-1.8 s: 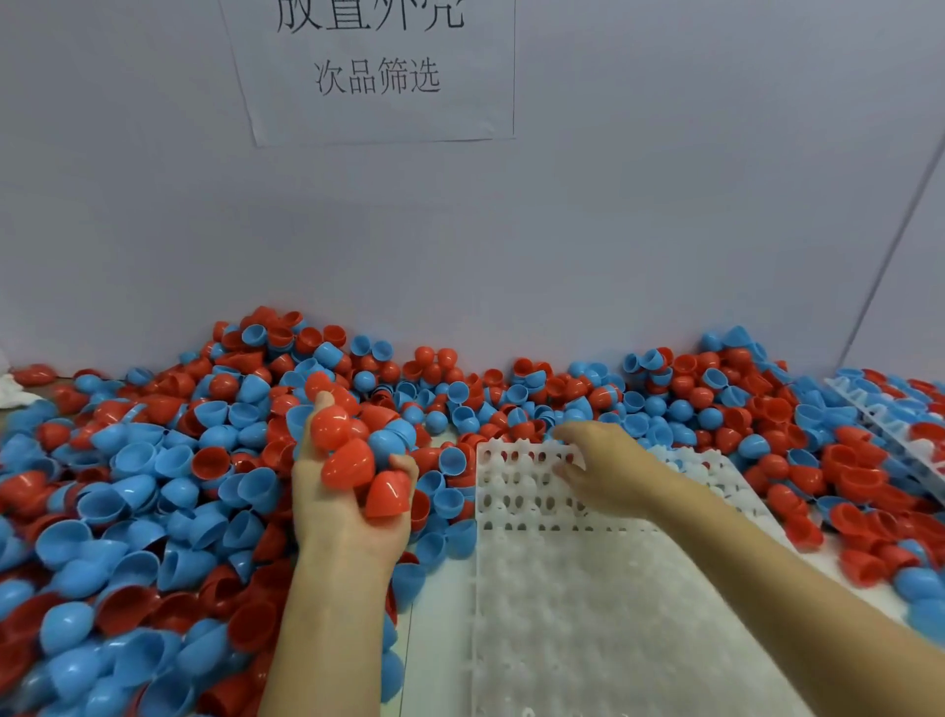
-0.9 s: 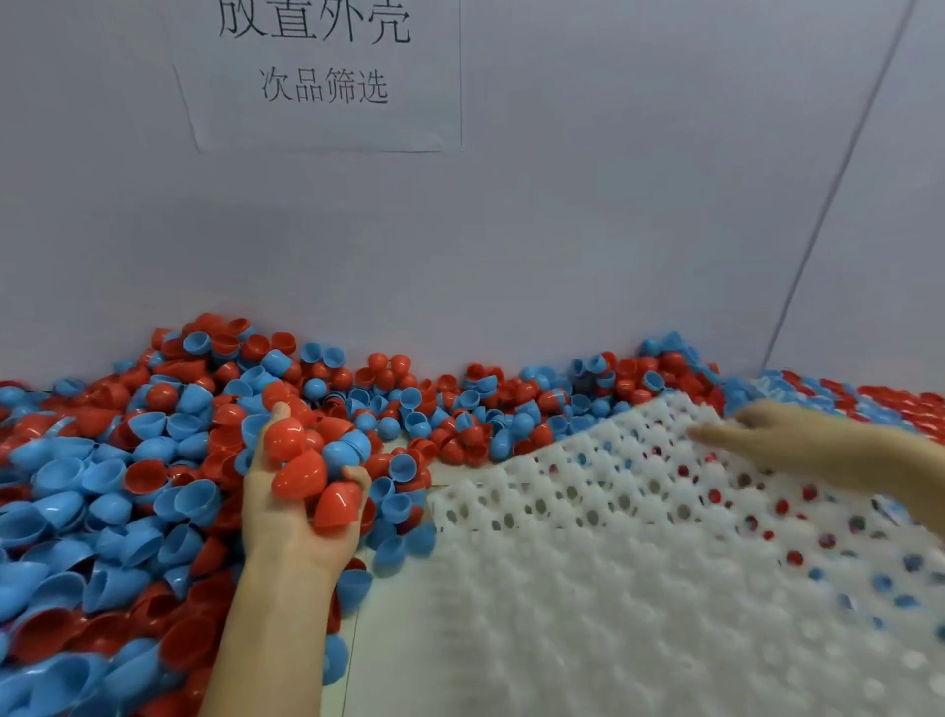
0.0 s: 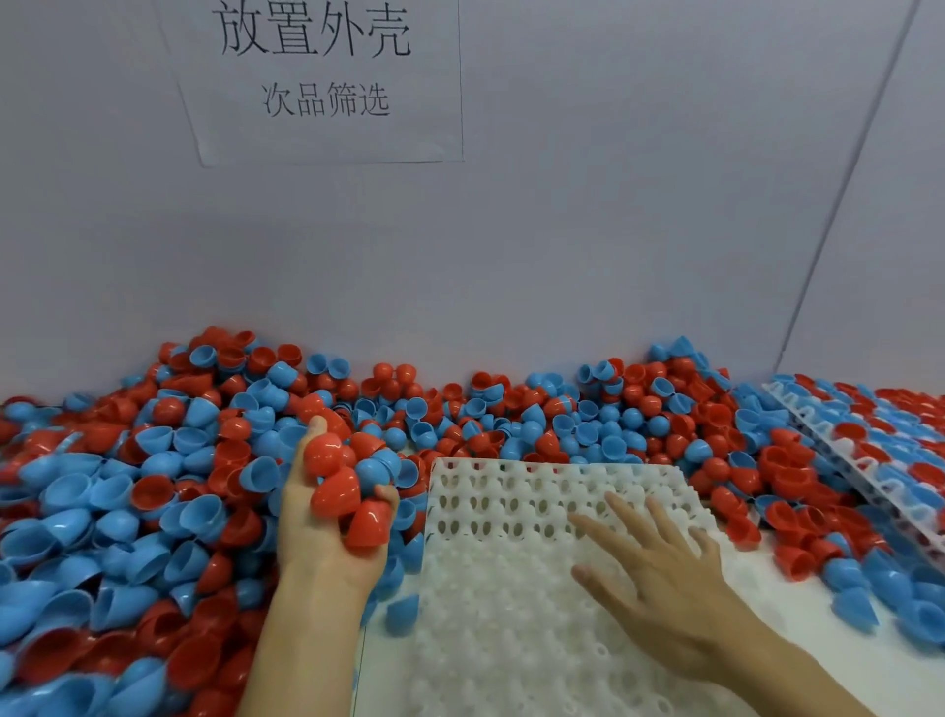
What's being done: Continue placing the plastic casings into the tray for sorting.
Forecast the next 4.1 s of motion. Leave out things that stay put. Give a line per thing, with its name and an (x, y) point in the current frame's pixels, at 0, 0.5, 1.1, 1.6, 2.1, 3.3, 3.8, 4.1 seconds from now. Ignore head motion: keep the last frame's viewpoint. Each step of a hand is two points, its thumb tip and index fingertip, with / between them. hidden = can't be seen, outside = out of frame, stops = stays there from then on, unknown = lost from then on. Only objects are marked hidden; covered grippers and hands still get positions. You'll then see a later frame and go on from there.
handful of red and blue casings: hidden hidden hidden (369, 472) (376, 476) (360, 475) (349, 473) (353, 463)
red casing: hidden hidden hidden hidden hidden hidden (406, 529) (480, 460)

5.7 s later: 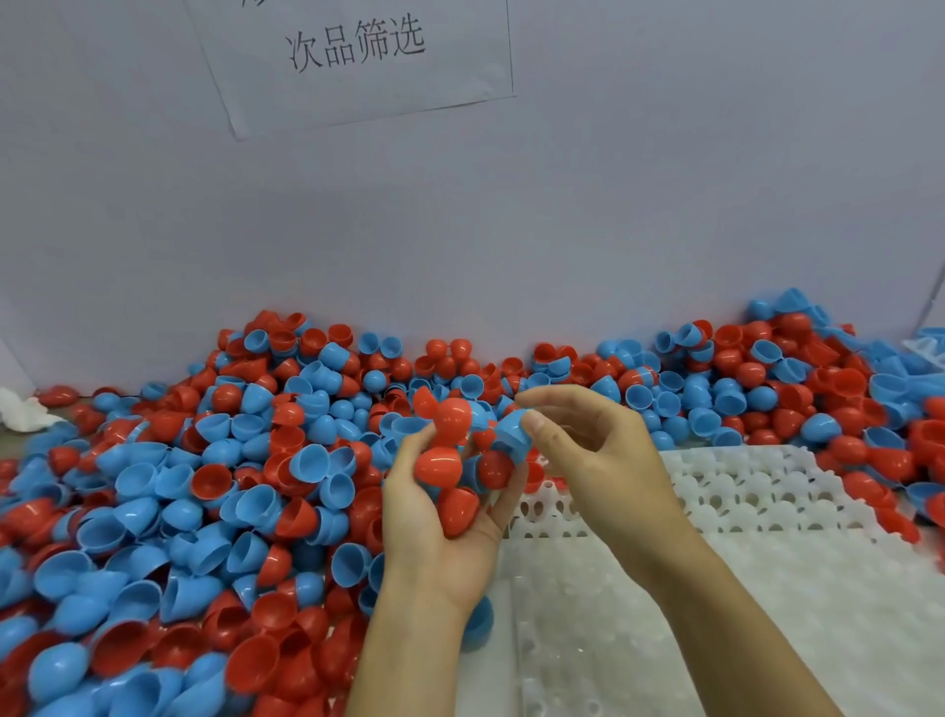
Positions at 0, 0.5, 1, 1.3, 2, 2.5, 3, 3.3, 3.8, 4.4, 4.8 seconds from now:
handful of red and blue casings: hidden hidden (458, 467) (456, 468) (479, 470) (495, 487) (492, 482) (492, 480) (499, 483) (509, 481) (518, 487)
blue casing: (512, 435) (516, 456) (520, 476) (607, 440) hidden hidden (595, 474) stops
red casing: hidden hidden hidden hidden (481, 425) (494, 441) (557, 426) (642, 452) (629, 473) stops
right hand: (520, 412)/(511, 400) (475, 440)/(480, 441) (526, 459)/(512, 438) (606, 423)/(596, 410) (491, 427)/(476, 432) (495, 437)/(487, 459) (573, 407)/(550, 393) (653, 434)/(645, 449) (610, 429)/(586, 412) (546, 418)/(528, 389) (538, 411)/(546, 451)

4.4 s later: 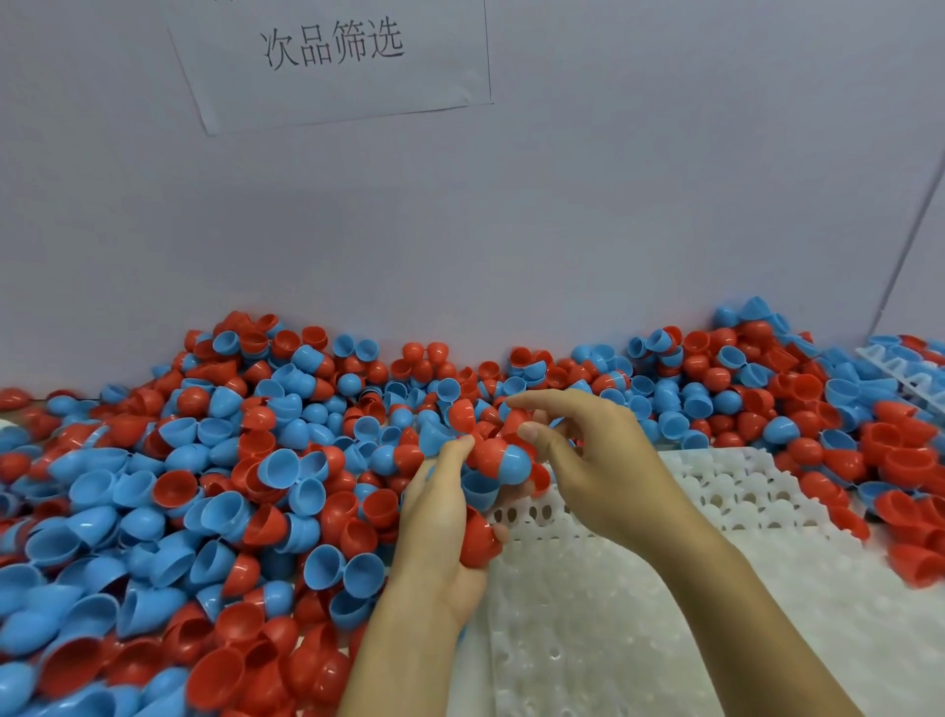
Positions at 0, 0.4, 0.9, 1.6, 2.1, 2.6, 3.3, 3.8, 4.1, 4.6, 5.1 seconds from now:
handful of red and blue casings: (483, 485) (491, 490) (494, 503) (488, 502) (476, 498) (486, 495) (509, 510) (501, 501) (501, 500) (517, 532) (515, 523)
red casing: hidden (509, 442) (511, 464) (550, 462) (637, 470) stops
red casing: hidden hidden hidden hidden hidden hidden (534, 437) (673, 460) (666, 473) stops
blue casing: hidden hidden hidden hidden hidden hidden hidden (504, 446) (508, 443) (531, 464) (529, 431)
left hand: (480, 433)/(497, 433) (490, 435)/(523, 439) (499, 430)/(519, 438) (488, 442)/(503, 451) (472, 438)/(482, 455) (494, 429)/(514, 446) (515, 422)/(549, 438) (507, 423)/(518, 429) (504, 427)/(524, 432) (532, 430)/(553, 476) (525, 430)/(536, 427)
right hand: (520, 421)/(502, 393) (513, 415)/(520, 455) (509, 451)/(506, 449) (549, 438)/(527, 426) (636, 455)/(627, 435) (640, 430)/(617, 409) (529, 425)/(522, 411) (682, 452)/(660, 437) (677, 430)/(647, 407) (549, 454)/(524, 438) (530, 442)/(533, 405)

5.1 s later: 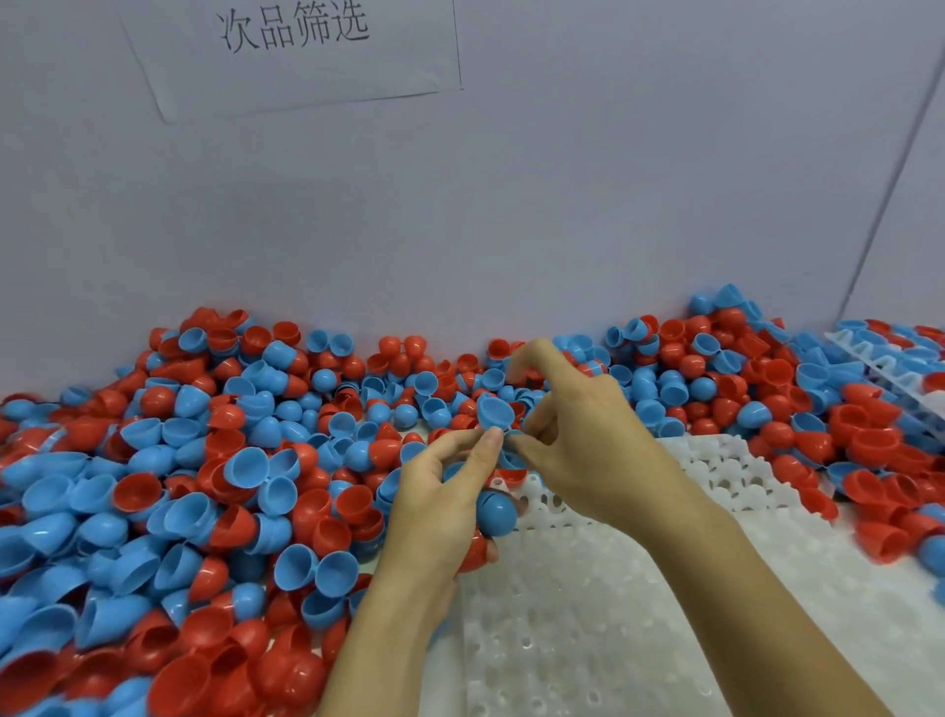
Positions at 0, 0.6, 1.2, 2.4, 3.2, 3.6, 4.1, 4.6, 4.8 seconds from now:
handful of red and blue casings: (489, 514) (479, 510) (474, 499) (481, 489) (489, 469) (382, 495) (472, 476) (490, 485) hidden
blue casing: (502, 421) (674, 452) hidden hidden hidden (674, 455) stops
left hand: (497, 421)/(509, 417) (485, 437)/(506, 442) (461, 444)/(490, 420) (481, 432)/(497, 431) (517, 449)/(498, 417) (335, 374)/(371, 392) (466, 445)/(473, 405) (481, 417)/(516, 426) (509, 480)/(532, 486)
right hand: (505, 433)/(506, 395) (674, 446)/(654, 430) (532, 409)/(515, 406) (525, 443)/(502, 397) (547, 426)/(528, 404) (599, 379)/(580, 381) (469, 494)/(464, 459) (471, 463)/(455, 455) (532, 427)/(513, 422)

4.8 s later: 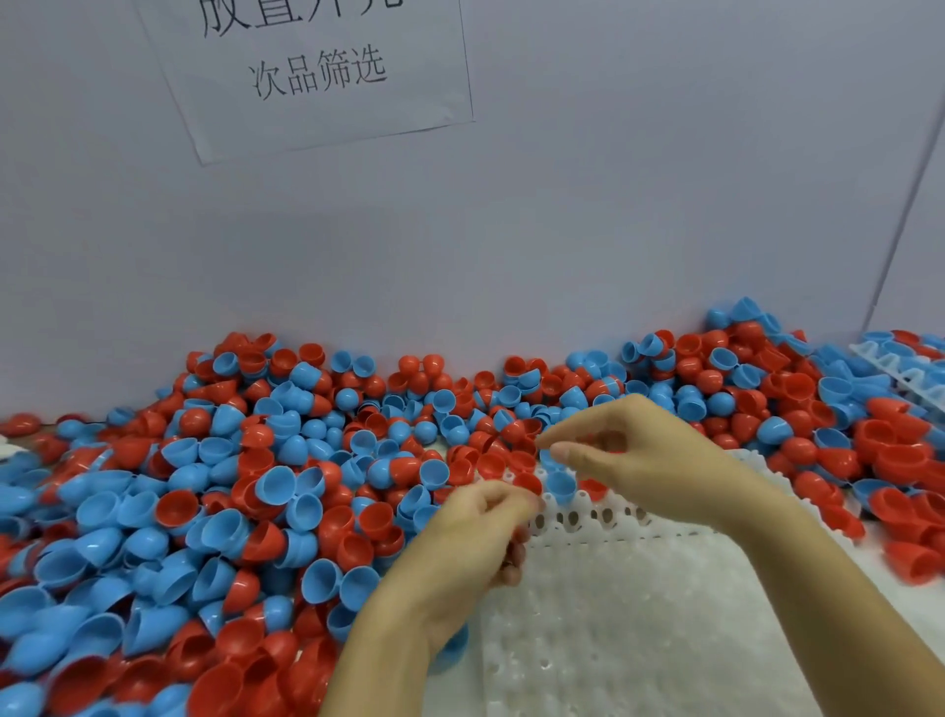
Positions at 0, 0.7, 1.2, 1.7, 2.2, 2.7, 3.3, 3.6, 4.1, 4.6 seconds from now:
second handful of red and blue casings: hidden hidden hidden (411, 370) (418, 419) (467, 492) (467, 496) (469, 490) (442, 491) (428, 494)
red casing: hidden hidden hidden hidden hidden (509, 465) (512, 442) (500, 455) (574, 410) (717, 462)
left hand: (524, 498)/(547, 504) (466, 466)/(461, 447) (492, 399)/(432, 360) (424, 381)/(413, 374) (433, 372)/(434, 380) (505, 446)/(495, 440) (507, 448)/(477, 428) (464, 430)/(457, 408) (467, 441)/(448, 435) (448, 439)/(433, 437)
right hand: (545, 446)/(527, 442) (596, 456)/(575, 448) (626, 431)/(603, 417) (614, 431)/(590, 418) (547, 434)/(525, 424) (501, 415)/(495, 400) (517, 395)/(518, 369) (510, 436)/(495, 388) (569, 404)/(562, 358) (725, 468)/(688, 431)

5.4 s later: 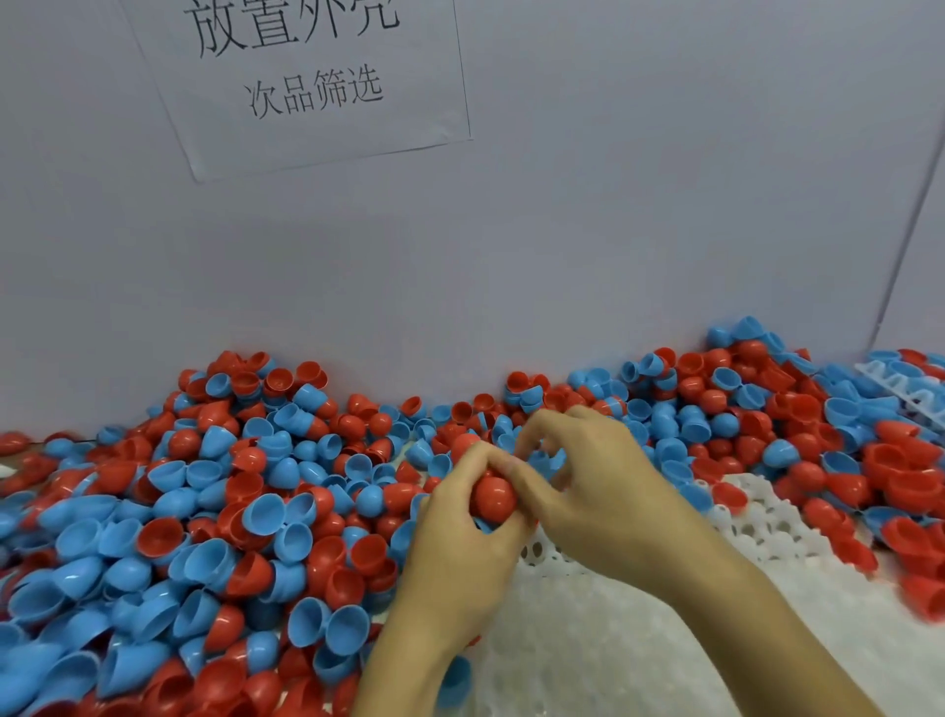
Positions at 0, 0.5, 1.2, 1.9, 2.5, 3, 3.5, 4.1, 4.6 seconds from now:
second handful of red and blue casings: (487, 498) (513, 516) (430, 535) (427, 529) (433, 509) (483, 525) (473, 542) (403, 596) (405, 596)
blue casing: hidden hidden hidden hidden (471, 486) (490, 516) (496, 528) (536, 520) (493, 578)
left hand: (537, 498)/(532, 497) (583, 528)/(563, 506) (435, 439)/(439, 436) (415, 432)/(423, 440) (408, 461)/(417, 459) (487, 469)/(491, 479) (475, 465)/(482, 466) (420, 498)/(425, 512) (426, 497)/(435, 502)
right hand: (488, 457)/(503, 457) (531, 509)/(540, 526) (770, 490)/(739, 461) (634, 421)/(622, 421) (513, 455)/(497, 448) (499, 468)/(481, 470) (495, 511)/(491, 518) (533, 502)/(551, 533) (493, 556)/(495, 539)

